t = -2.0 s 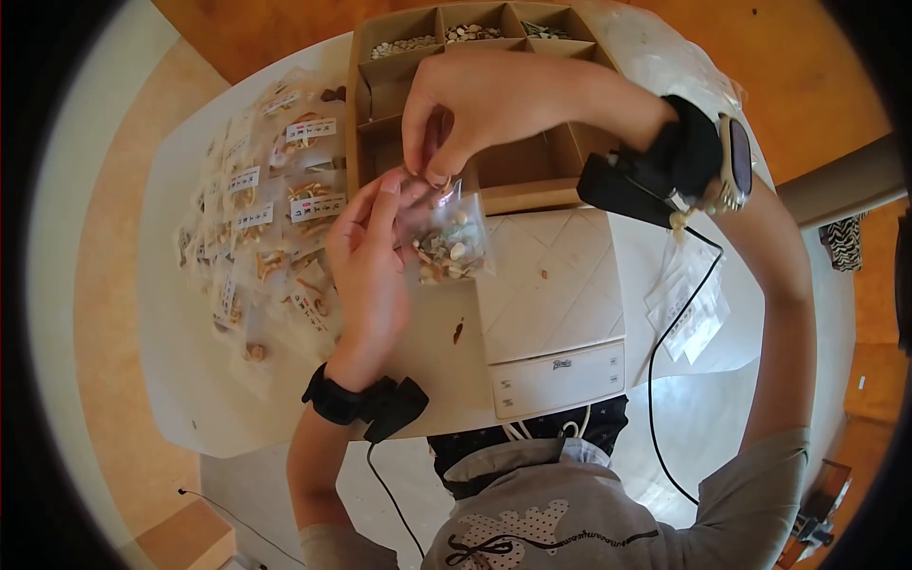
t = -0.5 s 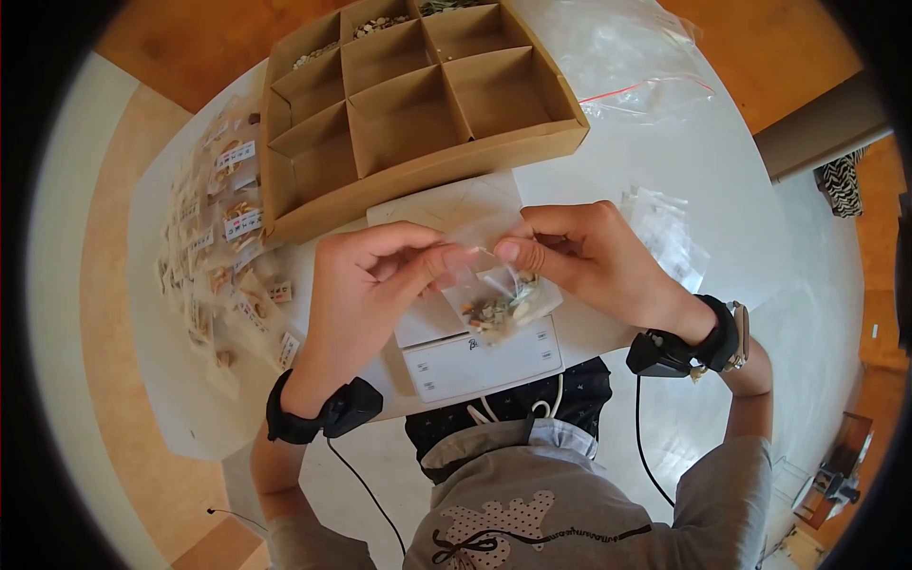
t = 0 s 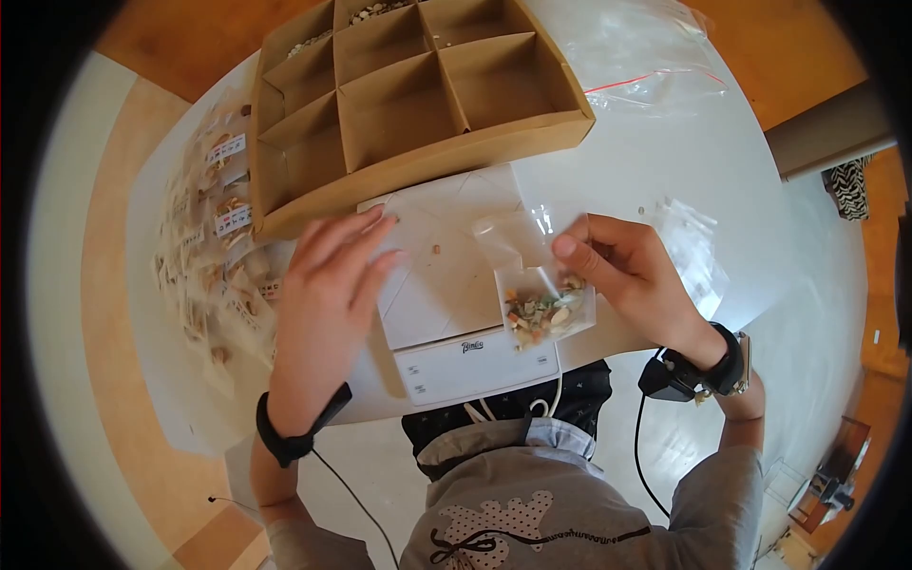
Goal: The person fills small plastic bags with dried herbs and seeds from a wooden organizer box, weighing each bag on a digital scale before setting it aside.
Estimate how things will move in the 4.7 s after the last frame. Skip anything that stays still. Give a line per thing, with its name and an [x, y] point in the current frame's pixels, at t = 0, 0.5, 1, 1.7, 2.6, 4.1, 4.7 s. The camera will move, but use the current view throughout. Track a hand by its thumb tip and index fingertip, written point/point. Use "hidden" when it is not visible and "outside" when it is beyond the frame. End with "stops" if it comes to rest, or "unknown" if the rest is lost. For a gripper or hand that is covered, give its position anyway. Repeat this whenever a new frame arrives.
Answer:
small clear bag of mixed green herbs and seeds: [539, 285] [515, 260] [517, 263] [496, 271] [464, 255] hidden hidden
stack of small empty labeled plastic bags: [687, 254] [687, 254] [687, 254] [687, 254] [687, 254] [688, 261] [720, 242]
left hand: [385, 258]/[384, 219] [459, 349]/[407, 240] [417, 367]/[363, 260] [348, 494]/[329, 491] [402, 254]/[420, 230] [440, 222]/[453, 136] [624, 367]/[653, 298]
right hand: [559, 245]/[560, 264] [522, 208]/[531, 240] [519, 212]/[527, 240] [505, 228]/[505, 240] [512, 226]/[492, 221] [734, 250]/[718, 213] [798, 204]/[752, 187]

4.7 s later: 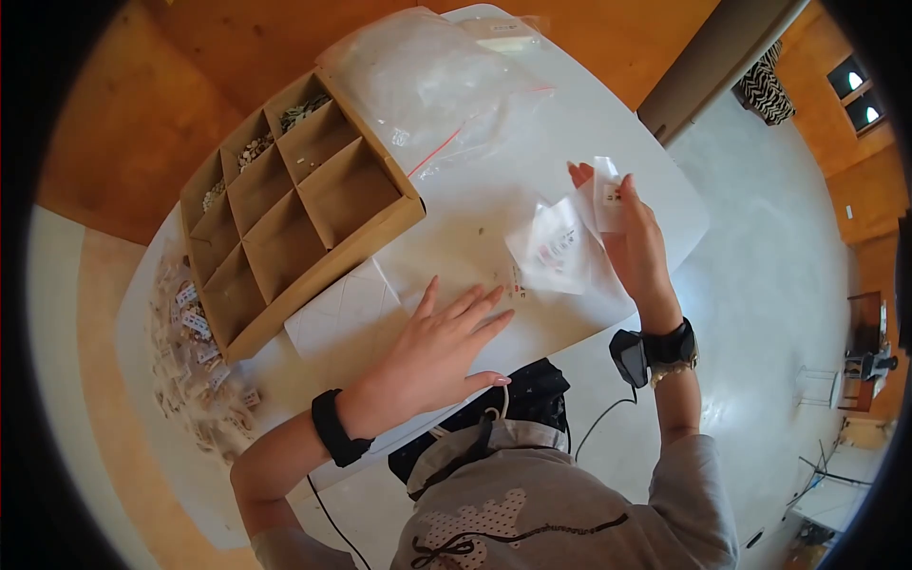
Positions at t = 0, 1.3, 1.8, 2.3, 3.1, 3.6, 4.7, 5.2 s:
small clear labeled bag for seeds: [607, 197] [264, 260] [115, 240] [109, 237] [171, 199] [133, 225] [171, 215] [223, 210]
stack of small empty labeled plastic bags: [553, 247] [503, 257] stops
left hand: [500, 374]/[508, 314] [229, 267]/[233, 281] [102, 253]/[112, 236] [93, 251]/[99, 228] [168, 220]/[175, 216] [127, 241]/[133, 234] [168, 228]/[170, 225] [221, 224]/[223, 225]
right hand: [624, 176]/[574, 184] [285, 225]/[303, 225] [202, 142]/[211, 140] [223, 106]/[207, 126] [199, 188]/[202, 176] [289, 119]/[290, 110] [319, 183]/[302, 180] [204, 178]/[203, 173]

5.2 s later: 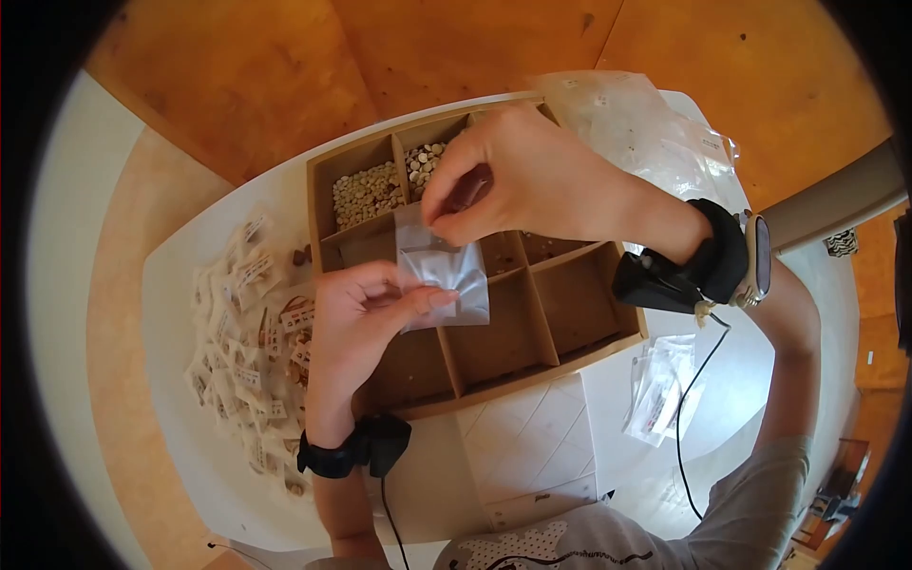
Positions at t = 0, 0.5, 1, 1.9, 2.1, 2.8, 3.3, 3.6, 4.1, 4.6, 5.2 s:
small clear labeled bag for seeds: [442, 271] [450, 294] [361, 236] [368, 253] [390, 265] [372, 273] [315, 238] [320, 240] [358, 263] [310, 236] [306, 235]
left hand: [437, 294]/[433, 291] [404, 270]/[418, 253] [288, 232]/[305, 206] [304, 231]/[337, 210] [334, 228]/[373, 220] [313, 229]/[356, 217] [256, 238]/[280, 208] [259, 233]/[287, 207] [305, 231]/[342, 214] [257, 232]/[285, 197] [243, 235]/[273, 192]
right hand: [453, 229]/[442, 212] [437, 273]/[413, 260] [537, 225]/[517, 208] [525, 214]/[517, 202] [430, 214]/[420, 198] [372, 217]/[356, 199] [457, 277]/[430, 245] [452, 284]/[436, 273] [359, 207]/[350, 191] [437, 233]/[435, 204] [454, 281]/[433, 263]

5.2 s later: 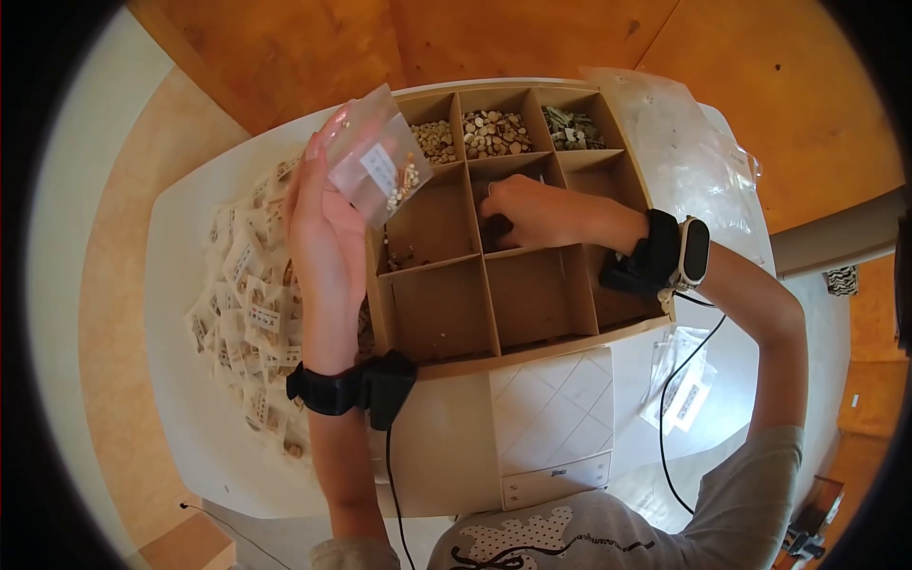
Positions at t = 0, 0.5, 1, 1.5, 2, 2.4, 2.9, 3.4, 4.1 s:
small clear labeled bag for seeds: [376, 160] [409, 175] [467, 226] [444, 190] [388, 169] [388, 170] [390, 170] [389, 175] [466, 196]
left hand: [309, 143]/[346, 111] [341, 147]/[380, 129] [412, 160]/[456, 158] [386, 149]/[425, 136] [317, 157]/[344, 135] [316, 158]/[343, 135] [317, 156]/[342, 132] [321, 158]/[338, 132] [395, 152]/[427, 139]
right hand: [503, 244]/[483, 224] [518, 238]/[505, 230] [477, 162]/[461, 147] [464, 130]/[448, 117] [515, 231]/[498, 223] [496, 244]/[495, 239] [588, 189]/[597, 178] [582, 228]/[574, 214] [575, 208]/[569, 201]

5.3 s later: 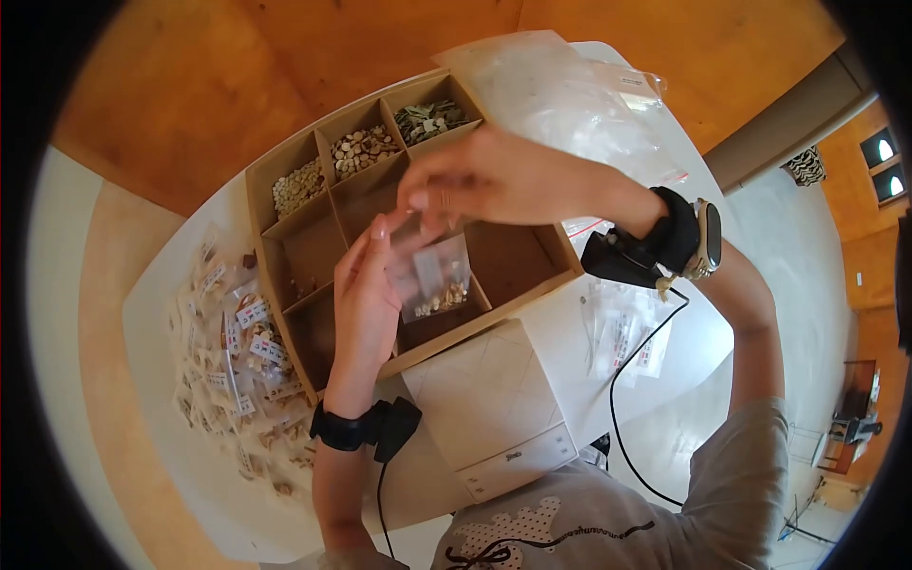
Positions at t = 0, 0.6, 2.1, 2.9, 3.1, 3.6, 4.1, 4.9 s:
small clear labeled bag for seeds: [432, 271] [311, 231] [290, 232] [259, 241] [265, 240] [280, 237] [321, 235] [305, 233]
left hand: [373, 224]/[407, 208] [240, 233]/[263, 204] [232, 242]/[248, 204] [206, 261]/[212, 227] unknown
right hand: [425, 200]/[415, 202] [462, 206]/[442, 200] [417, 299]/[410, 287] [364, 350]/[345, 345] [364, 354]/[351, 349] [376, 350]/[379, 339] [279, 217]/[277, 199] [461, 270]/[454, 267]

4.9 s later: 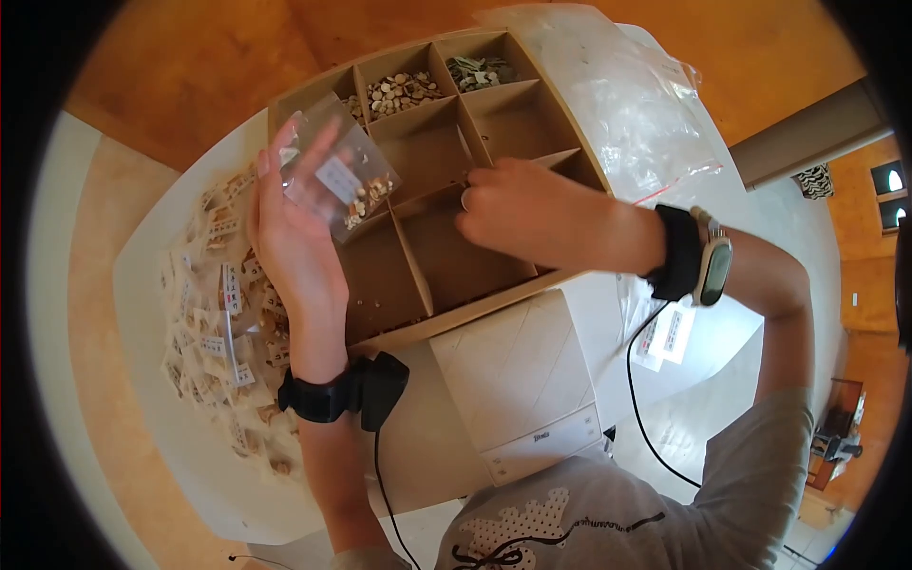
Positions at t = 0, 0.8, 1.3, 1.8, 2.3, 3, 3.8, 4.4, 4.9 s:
small clear labeled bag for seeds: [338, 171] [269, 191] [265, 192] [267, 192] [292, 167] [196, 208] [213, 195] [420, 214] [542, 296]
left hand: [257, 157]/[295, 124] [200, 213]/[215, 180] [202, 216]/[213, 184] [204, 219]/[211, 191] [224, 184]/[251, 146] [179, 243]/[175, 203] [183, 225]/[187, 181] [323, 150]/[368, 112] [467, 236]/[503, 171]
right hand: [507, 231]/[500, 227] [488, 172]/[488, 174] [515, 160]/[508, 142] [510, 172]/[501, 157] [366, 95]/[351, 89] [336, 225]/[310, 204] [327, 207]/[314, 207] [419, 163]/[411, 147] [607, 247]/[601, 201]

